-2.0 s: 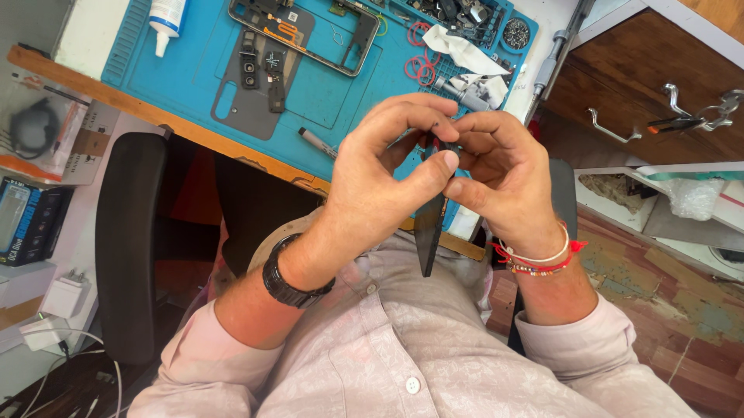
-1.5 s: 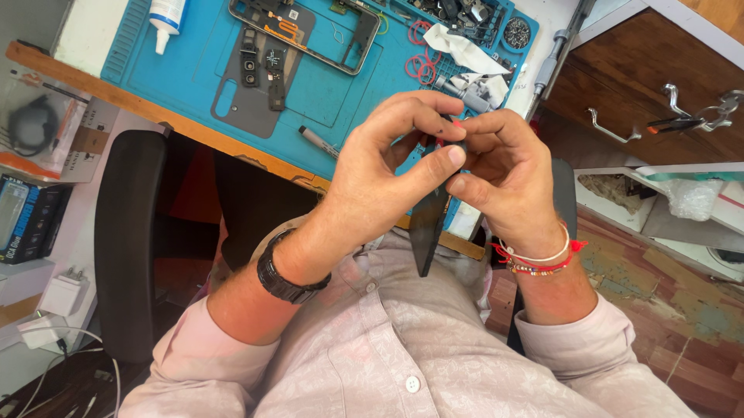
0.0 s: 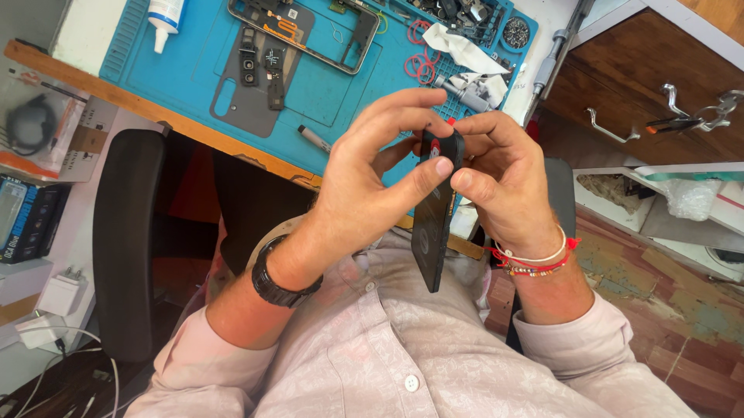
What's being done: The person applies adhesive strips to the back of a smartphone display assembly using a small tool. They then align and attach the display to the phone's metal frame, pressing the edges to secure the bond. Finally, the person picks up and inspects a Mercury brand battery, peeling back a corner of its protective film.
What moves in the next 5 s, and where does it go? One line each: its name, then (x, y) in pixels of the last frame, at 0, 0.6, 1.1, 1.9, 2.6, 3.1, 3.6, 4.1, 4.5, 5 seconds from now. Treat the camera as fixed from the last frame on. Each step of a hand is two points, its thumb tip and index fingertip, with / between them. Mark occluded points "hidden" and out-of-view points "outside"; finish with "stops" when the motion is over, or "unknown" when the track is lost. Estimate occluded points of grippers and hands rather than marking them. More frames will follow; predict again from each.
black smartphone display assembly: (437, 209) (436, 208) (436, 192) (407, 113) (405, 106) (413, 100) (415, 107) (400, 116) (405, 121) (379, 75)
left hand: (444, 165)/(441, 132) (444, 171)/(440, 147) (445, 199)/(440, 135) (411, 105)/(389, 52) (416, 125)/(388, 50) (425, 145)/(402, 46) (423, 129)/(408, 60) (417, 118)/(404, 78) (425, 125)/(405, 91) (402, 81)/(356, 54)
right hand: (461, 178)/(458, 130) (461, 169)/(454, 126) (467, 155)/(462, 111) (437, 95)/(429, 58) (428, 124)/(421, 58) (436, 115)/(430, 55) (439, 106)/(436, 56) (428, 156)/(431, 135) (433, 151)/(431, 151) (422, 135)/(431, 103)

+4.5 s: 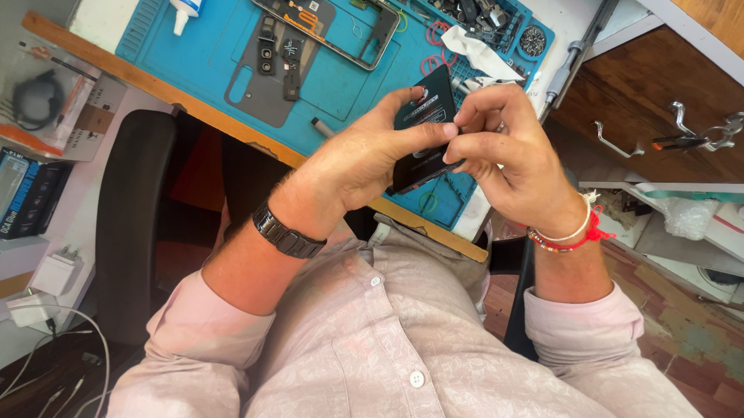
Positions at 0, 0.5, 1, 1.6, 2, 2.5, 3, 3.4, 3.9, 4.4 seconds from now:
black smartphone display assembly: (425, 122) (404, 75) (457, 80) (472, 130) (450, 116) (450, 123) (450, 142) (454, 148) (472, 143) (471, 145)
left hand: (448, 127)/(424, 92) (429, 82)/(380, 53) (458, 117)/(399, 31) (461, 172)/(529, 99) (470, 149)/(486, 46) (483, 117)/(474, 40) (483, 88)/(465, 50) (487, 107)/(465, 65) (513, 154)/(487, 90) (515, 158)/(492, 89)
right hand: (453, 154)/(452, 153) (444, 136)/(454, 106) (524, 100)/(522, 90) (541, 96)/(515, 91) (479, 168)/(473, 69) (460, 172)/(454, 90) (461, 170)/(447, 92) (461, 178)/(448, 97) (480, 205)/(462, 110) (481, 208)/(458, 114)

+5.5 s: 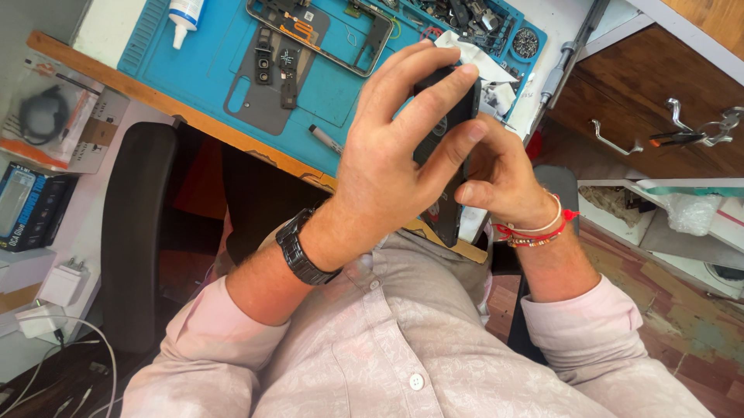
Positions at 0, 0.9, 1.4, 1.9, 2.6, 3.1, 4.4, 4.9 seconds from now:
black smartphone display assembly: (446, 145) (439, 138) (443, 129) (450, 122) (449, 108) (448, 109) (444, 113) (435, 127)
left hand: (472, 122)/(465, 74) (457, 130)/(440, 55) (458, 159)/(450, 82) (456, 183)/(456, 98) (448, 204)/(443, 118) (441, 205)/(433, 134) (439, 202)/(434, 139) (441, 158)/(426, 121)
right hand: (465, 194)/(442, 134) (465, 173)/(432, 100) (481, 152)/(440, 95) (485, 133)/(445, 89) (470, 123)/(451, 78) (462, 130)/(451, 76) (462, 135)/(445, 81) (459, 152)/(433, 88)

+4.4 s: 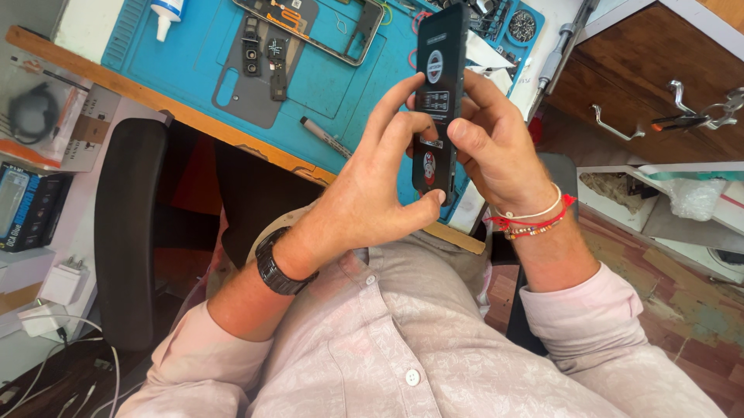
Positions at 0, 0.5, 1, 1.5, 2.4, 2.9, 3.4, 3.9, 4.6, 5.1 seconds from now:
black smartphone display assembly: (439, 104) (431, 120) (423, 124) (415, 108) (314, 78) (304, 97) (274, 97) (369, 99) (366, 66) (382, 107)
white and blue glue tube: (167, 7) (167, 7) (167, 7) (167, 7) (167, 7) (167, 7) outside (429, 114) (483, 134) (464, 208)
left hand: (436, 196)/(430, 131) (437, 151)/(421, 113) (426, 142)/(411, 123) (424, 124)/(386, 65) (292, 60)/(329, 46) (261, 77)/(339, 39) (227, 78)/(303, 49) (339, 75)/(401, 63) (353, 50)/(401, 64) (375, 87)/(398, 101)
right hand: (458, 127)/(441, 71) (455, 145)/(429, 78) (437, 162)/(427, 78) (443, 125)/(417, 90) outside outside outside (465, 100)/(430, 107) (509, 150)/(499, 140) (459, 232)/(483, 183)

